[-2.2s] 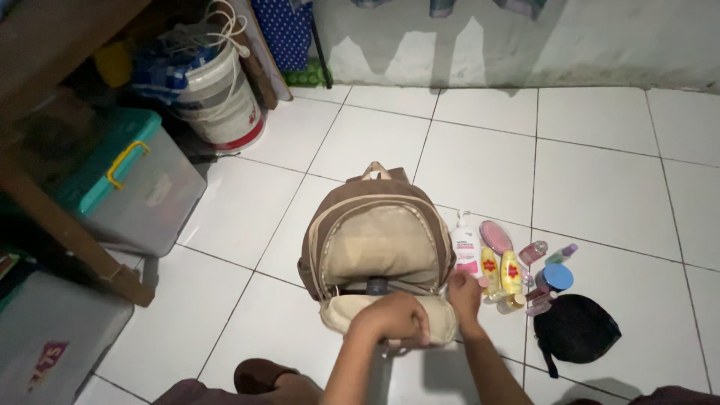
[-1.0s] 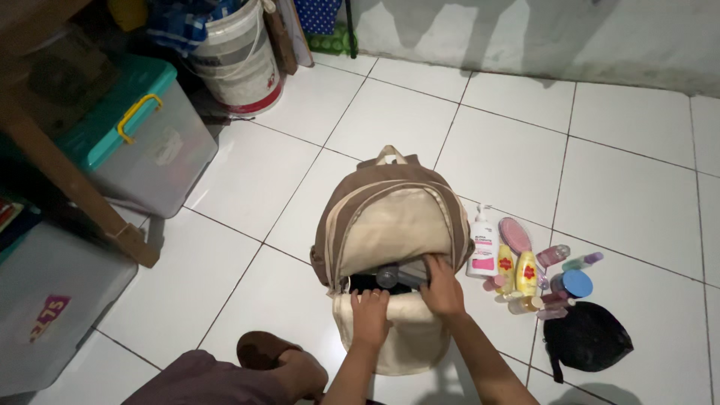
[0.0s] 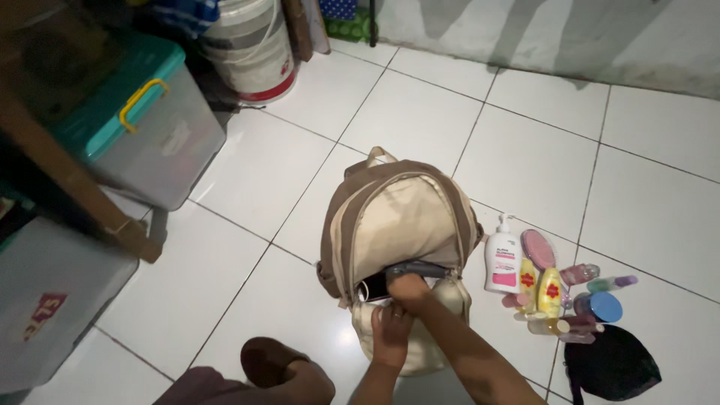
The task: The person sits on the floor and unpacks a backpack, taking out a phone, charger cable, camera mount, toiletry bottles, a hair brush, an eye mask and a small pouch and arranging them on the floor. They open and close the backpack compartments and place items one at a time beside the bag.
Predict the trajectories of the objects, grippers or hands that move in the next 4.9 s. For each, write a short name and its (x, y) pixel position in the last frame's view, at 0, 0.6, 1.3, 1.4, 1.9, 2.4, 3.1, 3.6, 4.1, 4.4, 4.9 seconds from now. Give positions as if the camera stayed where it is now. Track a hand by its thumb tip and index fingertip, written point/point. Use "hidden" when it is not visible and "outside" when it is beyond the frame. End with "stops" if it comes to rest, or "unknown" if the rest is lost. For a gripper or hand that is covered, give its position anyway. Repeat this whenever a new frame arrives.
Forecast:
brown and beige backpack: (399, 242) (396, 245) (395, 257) (399, 257) (399, 255) (395, 252) (395, 245) (385, 249) stops
purple smartphone: (380, 286) (419, 277) (641, 378) (634, 382) (523, 370) (511, 350) (520, 381) (593, 235) (563, 249) (563, 252) (568, 244)
left hand: (403, 323)/(409, 311) (400, 325)/(407, 311) (437, 339)/(436, 300) (446, 335)/(445, 298) (428, 318)/(432, 294) (421, 317)/(423, 297) (442, 307)/(432, 287) (426, 284)/(417, 278) (417, 287)/(409, 271) (402, 292)/(407, 269) (407, 285)/(410, 263)
right hand: (398, 296)/(397, 292) (442, 286)/(444, 277) (637, 388)/(633, 385) (629, 392)/(627, 391) (527, 379)/(527, 374) (508, 357)/(506, 354) (539, 387)/(529, 374) (600, 241)/(605, 249) (570, 251)/(570, 252) (570, 256)/(571, 254) (581, 245)/(575, 242)

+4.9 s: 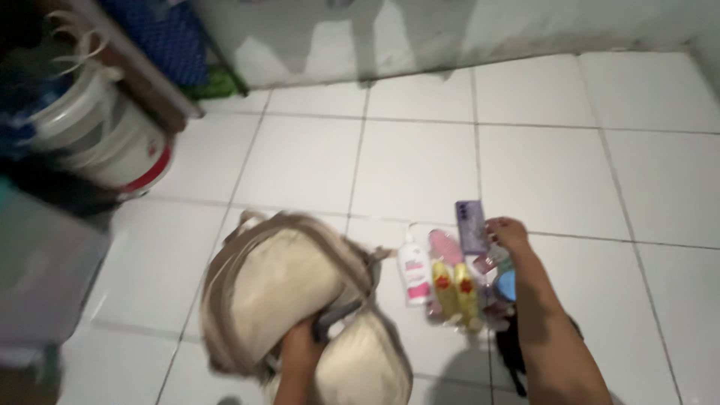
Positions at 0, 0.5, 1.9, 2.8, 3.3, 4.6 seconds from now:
gray camera mount with handle: (336, 316) (340, 321) (361, 277) (442, 214) stops
white power bank with cable: (294, 350) (294, 350) (294, 350) (294, 350) (294, 350) (330, 331)
left hand: (323, 331)/(321, 306) (318, 355)/(312, 320) (231, 328)/(313, 285) (342, 284)/(394, 270) (321, 274)/(372, 260) (184, 310)/(244, 271)
right hand: (487, 225)/(482, 223) (371, 320)/(362, 289) (357, 318)/(366, 294) (443, 225)/(449, 222) (434, 229)/(434, 225) (349, 325)/(342, 310)

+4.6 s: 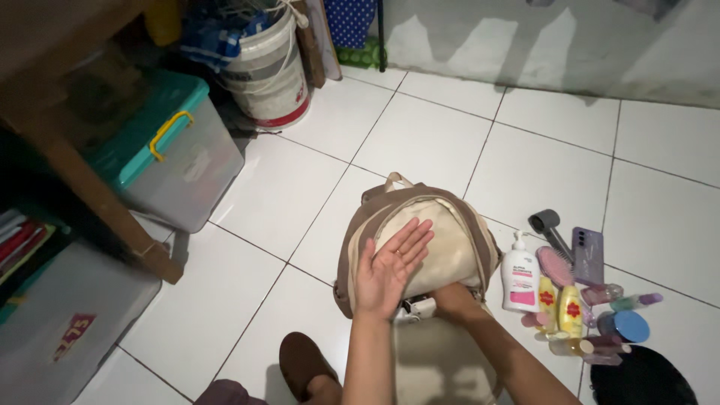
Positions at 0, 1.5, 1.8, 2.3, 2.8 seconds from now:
white power bank with cable: (423, 307) (542, 295) (603, 314) outside (652, 333)
left hand: (369, 235)/(417, 220) (524, 293)/(519, 274) (563, 322)/(546, 291) (526, 329)/(517, 307) (501, 322)/(493, 306)
right hand: (438, 308)/(432, 293) (535, 314)/(531, 289) (591, 326)/(582, 303) (700, 335)/(693, 325) (635, 333)/(643, 334)

